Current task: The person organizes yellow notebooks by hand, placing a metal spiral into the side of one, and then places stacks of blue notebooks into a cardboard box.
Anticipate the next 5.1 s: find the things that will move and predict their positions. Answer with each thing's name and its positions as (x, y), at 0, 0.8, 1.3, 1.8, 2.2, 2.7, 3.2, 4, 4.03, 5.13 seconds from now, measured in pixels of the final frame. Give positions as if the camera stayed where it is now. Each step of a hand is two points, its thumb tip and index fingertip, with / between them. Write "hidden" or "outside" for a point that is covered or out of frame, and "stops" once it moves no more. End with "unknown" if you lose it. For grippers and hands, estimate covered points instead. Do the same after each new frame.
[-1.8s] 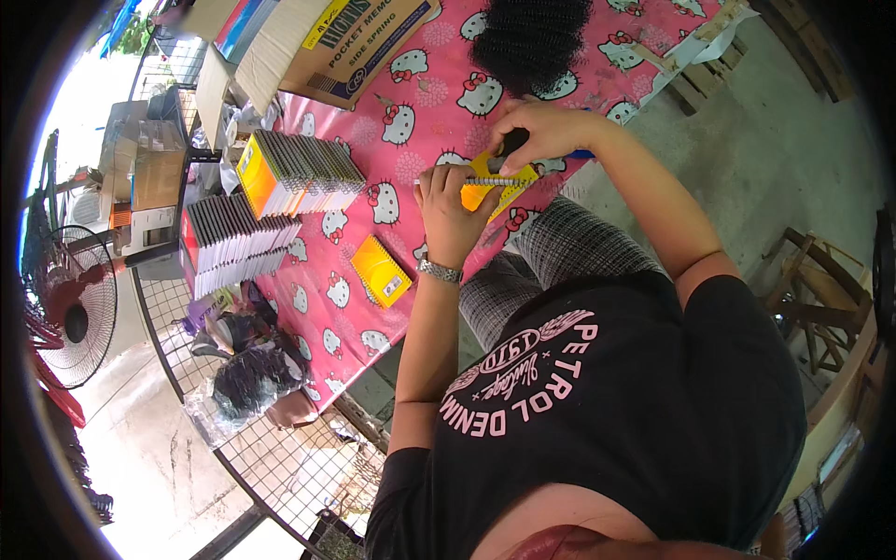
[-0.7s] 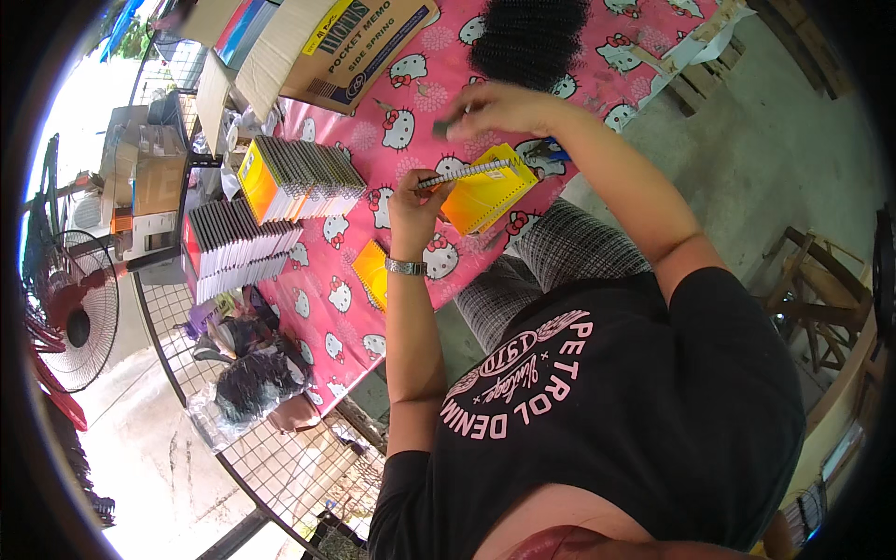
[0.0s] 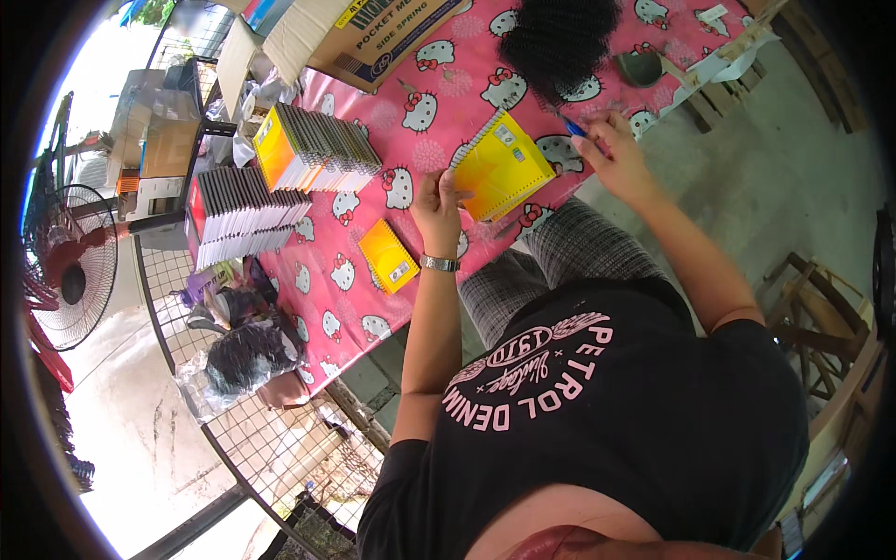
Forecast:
dark green rubber pad: (638, 67) (638, 67) (638, 67) (638, 67) (638, 67) (638, 67) (638, 67) (530, 143) (534, 140) (619, 61)
blue-handled cutting pliers: (574, 129) (526, 163) (594, 138) stops
yellow pocket notebook: (487, 157) (433, 183) (386, 244) (388, 256) stops
yellow pocket notebook: (512, 188) (512, 188) (512, 188) (504, 173) (503, 169) (490, 167) (499, 168) (494, 173) (495, 174) (490, 159)
black spiral coil: (475, 139) (410, 180) hidden hidden hidden hidden hidden hidden hidden hidden
black spiral coil: hidden hidden hidden hidden (548, 158) (536, 158) (534, 164) (541, 177) (538, 176) (489, 153)
left hand: (453, 174)/(449, 169) (406, 223)/(405, 212) (410, 242)/(394, 234) (514, 216)/(514, 196) (489, 208)/(498, 188) (495, 171)/(487, 158) (518, 171)/(515, 153) (510, 186)/(493, 170) (510, 185)/(493, 169) (466, 170)/(456, 163)
right hand: (573, 150)/(583, 141) (520, 177)/(521, 163) (521, 70)/(526, 65) (535, 106)/(520, 94) (535, 166)/(521, 154) (525, 166)/(512, 152) (529, 162)/(521, 136) (542, 164)/(512, 154) (541, 162)/(508, 154) (601, 74)/(616, 53)

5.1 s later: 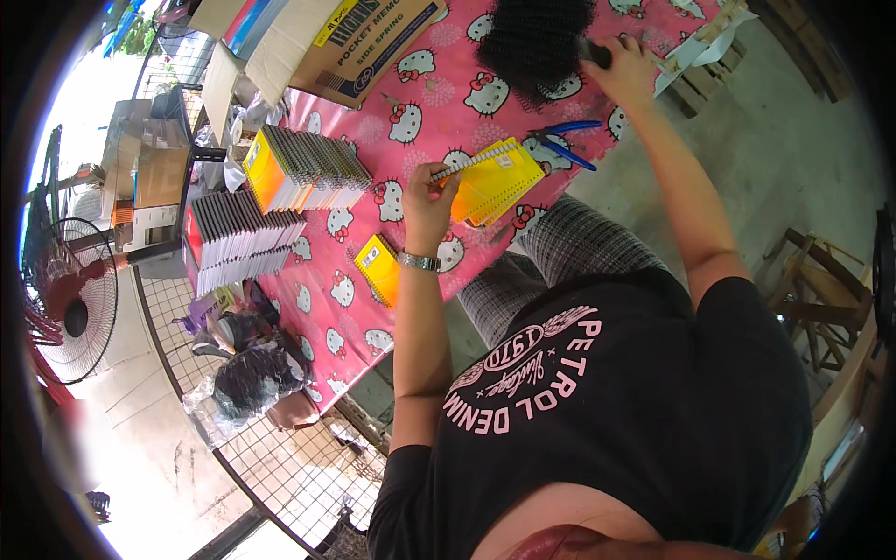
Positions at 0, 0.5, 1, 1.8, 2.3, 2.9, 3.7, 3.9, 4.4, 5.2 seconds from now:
dark green rubber pad: (596, 55) (617, 66) (617, 66) (617, 66) (617, 66) (617, 66) (613, 63) (508, 128) (490, 161) (570, 46)
blue-handled cutting pliers: (559, 141) (532, 165) (486, 220) (553, 143) stops
yellow pocket notebook: (477, 164) (469, 157) (467, 158) (379, 271) stops
yellow pocket notebook: (498, 186) (498, 186) (498, 186) (498, 186) (477, 179) (479, 178) (466, 183) (452, 196) (459, 186) (468, 176)
black spiral coil: (476, 158) (456, 152) (462, 156) hidden hidden hidden hidden hidden hidden hidden
black spiral coil: hidden hidden hidden hidden (534, 134) (510, 173) (521, 180) (513, 181) (505, 175) (474, 170)
left hand: (455, 178)/(445, 171) (444, 186)/(439, 178) (449, 199)/(441, 181) (446, 219)/(436, 200) (485, 218)/(488, 202) (477, 188)/(469, 178) (501, 187)/(490, 176) (497, 199)/(475, 185) (500, 190)/(476, 176) (456, 190)/(444, 182)
right hand: (581, 70)/(594, 48) (531, 189)/(525, 142) (492, 232)/(475, 198) (507, 76)/(510, 65) (521, 141)/(496, 128) (513, 178)/(496, 166) (603, 74)/(612, 49) (536, 143)/(512, 127) (518, 172)/(498, 163) (559, 58)/(569, 37)

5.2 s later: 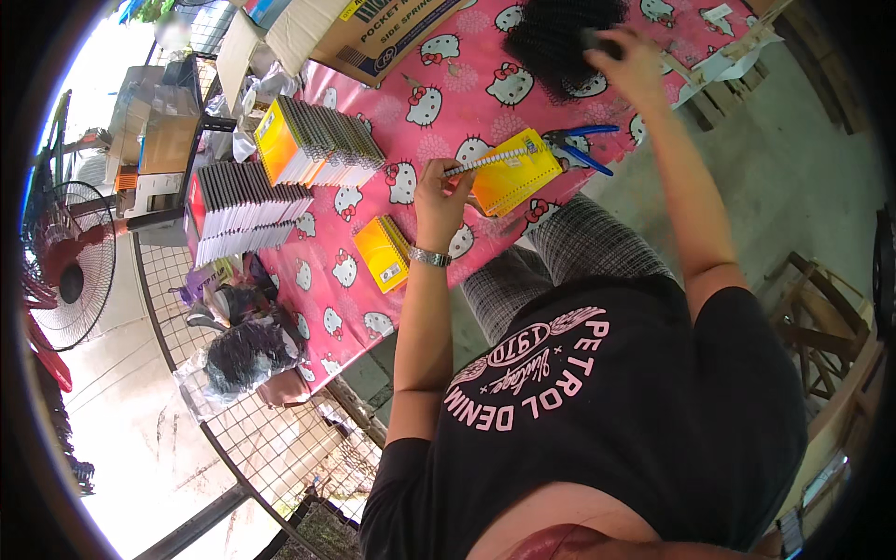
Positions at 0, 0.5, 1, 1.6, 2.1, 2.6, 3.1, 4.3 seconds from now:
dark green rubber pad: (602, 45) (658, 65) stops
blue-handled cutting pliers: (575, 143) (573, 149) (522, 183) (482, 199) (487, 199) (573, 146) (611, 138) (611, 138)
yellow pocket notebook: (491, 162) (494, 160) (489, 152) (497, 151) (486, 145) (371, 255) (386, 240) (387, 248)
black spiral coil: (491, 158) (486, 150) (480, 140) (490, 145) (480, 141) (390, 250) hidden hidden
left hand: (471, 177)/(460, 168) (459, 171)/(454, 165) (462, 173)/(453, 167) (466, 178)/(458, 170) (459, 183)/(457, 173) (361, 284)/(354, 281) (399, 249)/(380, 250) (497, 197)/(506, 185)
right hand: (588, 56)/(600, 36) (573, 164)/(573, 127) (537, 200)/(530, 154) (505, 215)/(490, 173) (492, 213)/(489, 196) (579, 147)/(577, 123) (547, 47)/(545, 37) (551, 154)/(539, 141)

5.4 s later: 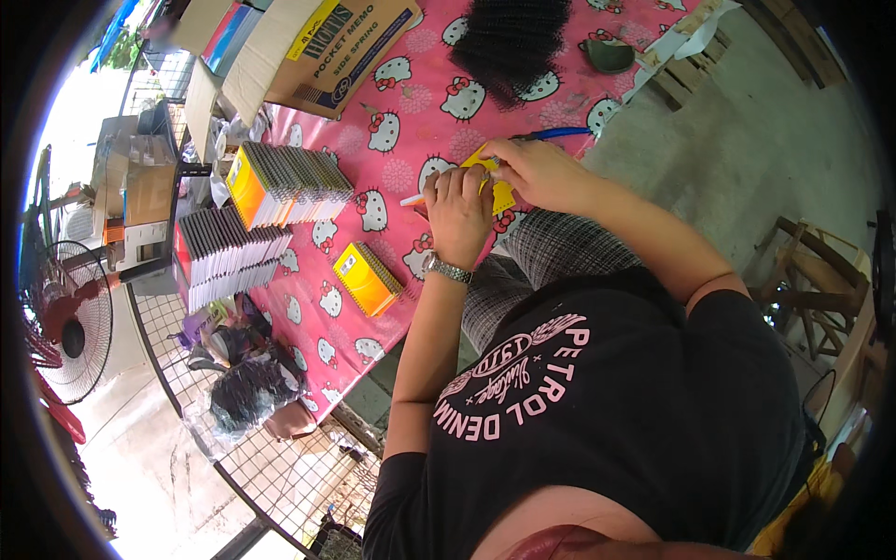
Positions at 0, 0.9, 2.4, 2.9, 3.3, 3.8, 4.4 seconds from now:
dark green rubber pad: (608, 55) (487, 152) (582, 69) (594, 70) stops
blue-handled cutting pliers: (554, 134) (554, 134) (554, 134) (518, 155) (447, 200) (440, 218) (540, 137)
yellow pocket notebook: (454, 188) (467, 190) (449, 169) (449, 161) (456, 159) (433, 163) (370, 259)
black spiral coil: (500, 167) (490, 188) (444, 158) (442, 151) (449, 151) (428, 156) (369, 247)
left hand: (488, 185)/(480, 167) (477, 196)/(458, 184) (427, 185)/(418, 177) (427, 187)/(417, 182) (427, 189)/(421, 181) (415, 201)/(407, 188) (336, 252)/(338, 245)
right hand: (496, 177)/(481, 150) (511, 172)/(471, 167) (568, 87)/(584, 50) (518, 172)/(513, 134) (461, 213)/(442, 178) (450, 225)/(437, 194) (544, 143)/(538, 118)

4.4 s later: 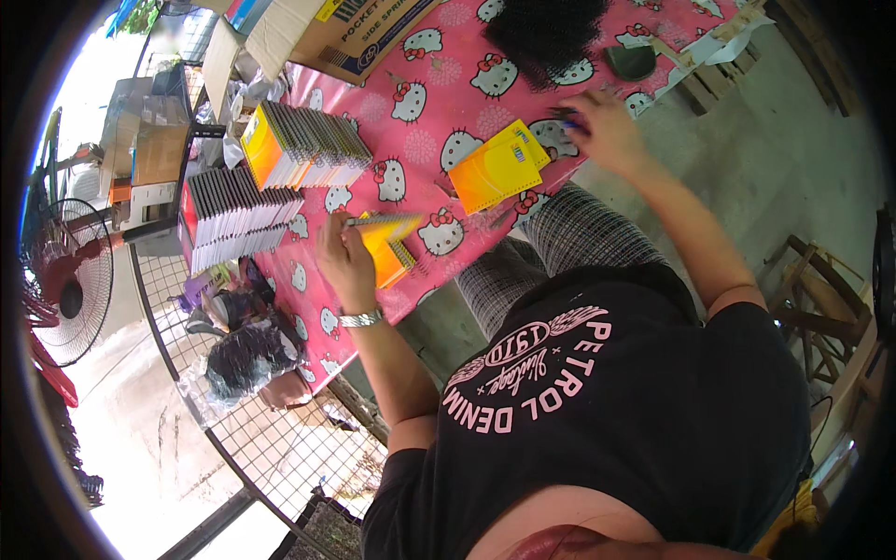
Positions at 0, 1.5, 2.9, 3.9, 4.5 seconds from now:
dark green rubber pad: (630, 62) (630, 62) (630, 62) (531, 130) (495, 127)
blue-handled cutting pliers: (570, 120) hidden (625, 99) stops
yellow pocket notebook: (384, 230) (374, 250) stops
black spiral coil: hidden hidden (521, 144) (557, 177) (505, 154)
left hand: (348, 221)/(350, 214) (497, 162)/(494, 150) (506, 156)/(498, 141) (504, 173)/(486, 157) (473, 167)/(460, 153)
right hand: (571, 128)/(567, 102) (492, 49)/(484, 41) (535, 144)/(526, 130) (537, 137)/(509, 136) (506, 143)/(483, 141)

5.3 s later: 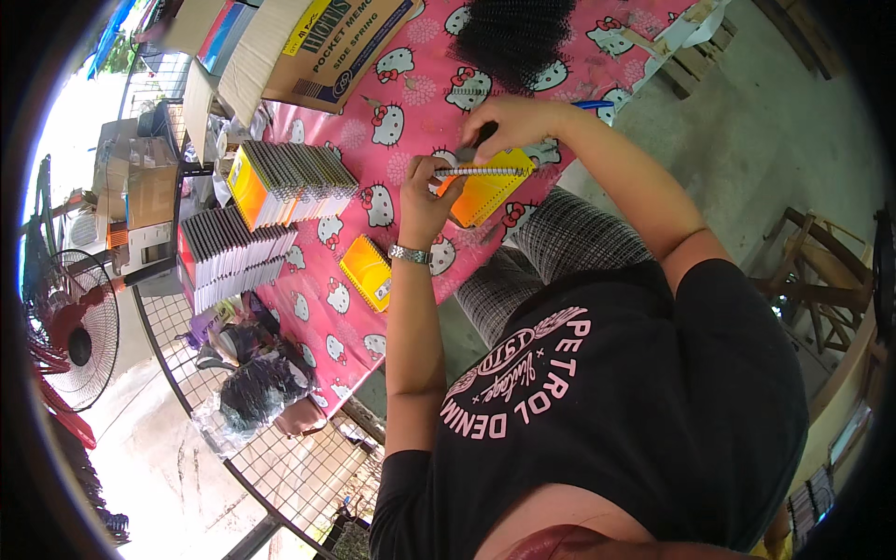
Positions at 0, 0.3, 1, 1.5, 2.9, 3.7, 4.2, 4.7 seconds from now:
dark green rubber pad: (473, 144) (595, 46) (608, 45) (608, 45) (608, 45) (608, 45) (591, 45) (506, 153)
blue-handled cutting pliers: (589, 106) (589, 106) (520, 166) (470, 239) (572, 125) stops
yellow pocket notebook: (480, 175) (467, 167) (468, 165) (463, 159) (373, 275) stops
yellow pocket notebook: (489, 195) (489, 195) (489, 195) (489, 195) (462, 183) (470, 178) (470, 181) (477, 185)
black spiral coil: (482, 171) (459, 152) (456, 150) (452, 152) hidden hidden hidden hidden
black spiral coil: hidden hidden hidden hidden (521, 155) (509, 155) (501, 172) (497, 179)
left hand: (459, 178)/(445, 165) (435, 177)/(428, 170) (436, 184)/(430, 177) (435, 193)/(434, 185) (456, 186)/(451, 172) (499, 172)/(489, 153) (486, 178)/(473, 163) (492, 186)/(472, 172)
right hand: (475, 152)/(463, 139) (585, 56)/(604, 24) (533, 166)/(528, 132) (471, 227)/(461, 206) (515, 163)/(499, 153) (506, 162)/(493, 134) (585, 62)/(595, 38) (519, 171)/(490, 164)

